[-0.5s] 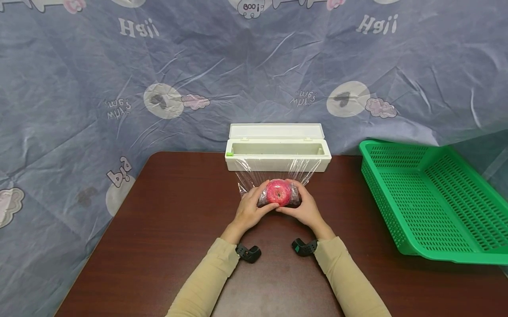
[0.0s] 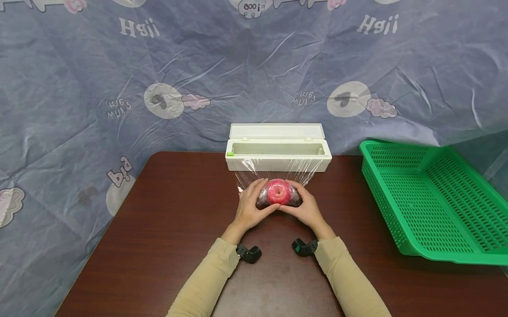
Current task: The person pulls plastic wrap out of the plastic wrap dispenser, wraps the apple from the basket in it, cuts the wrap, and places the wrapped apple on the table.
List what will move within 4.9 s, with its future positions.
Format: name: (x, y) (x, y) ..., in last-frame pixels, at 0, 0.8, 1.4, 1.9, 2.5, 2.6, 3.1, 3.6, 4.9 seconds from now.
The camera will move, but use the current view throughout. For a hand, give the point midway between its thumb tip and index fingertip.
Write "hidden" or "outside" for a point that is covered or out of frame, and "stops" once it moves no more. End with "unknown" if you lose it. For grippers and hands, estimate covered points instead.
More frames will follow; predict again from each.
left hand: (278, 192) (279, 192) (279, 192) (278, 191) (274, 189) (274, 189) (273, 189) (254, 179) (235, 153)
right hand: (288, 194) (288, 194) (288, 194) (287, 194) (291, 189) (291, 189) (294, 186) (295, 181) (259, 152)

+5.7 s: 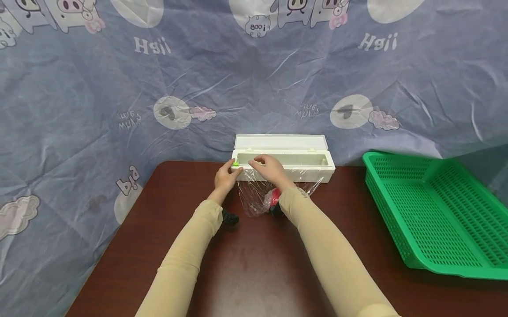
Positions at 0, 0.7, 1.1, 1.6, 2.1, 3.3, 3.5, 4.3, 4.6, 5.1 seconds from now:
right hand: (257, 160) (249, 162) (247, 164) (244, 164) (245, 162) (246, 164) (247, 164) (250, 165) stops

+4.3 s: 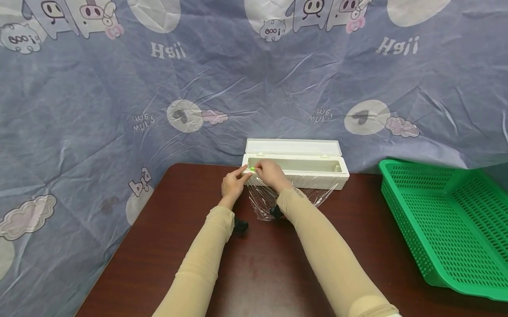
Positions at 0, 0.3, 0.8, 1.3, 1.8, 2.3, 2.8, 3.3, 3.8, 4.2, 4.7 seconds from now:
small green cutter slider: (252, 168) (253, 168) (255, 168) (256, 168) (258, 169) (259, 169) (261, 169) (261, 169) stops
right hand: (261, 169) (261, 169) (263, 169) (264, 169) (265, 169) (266, 169) (268, 170) (269, 169) stops

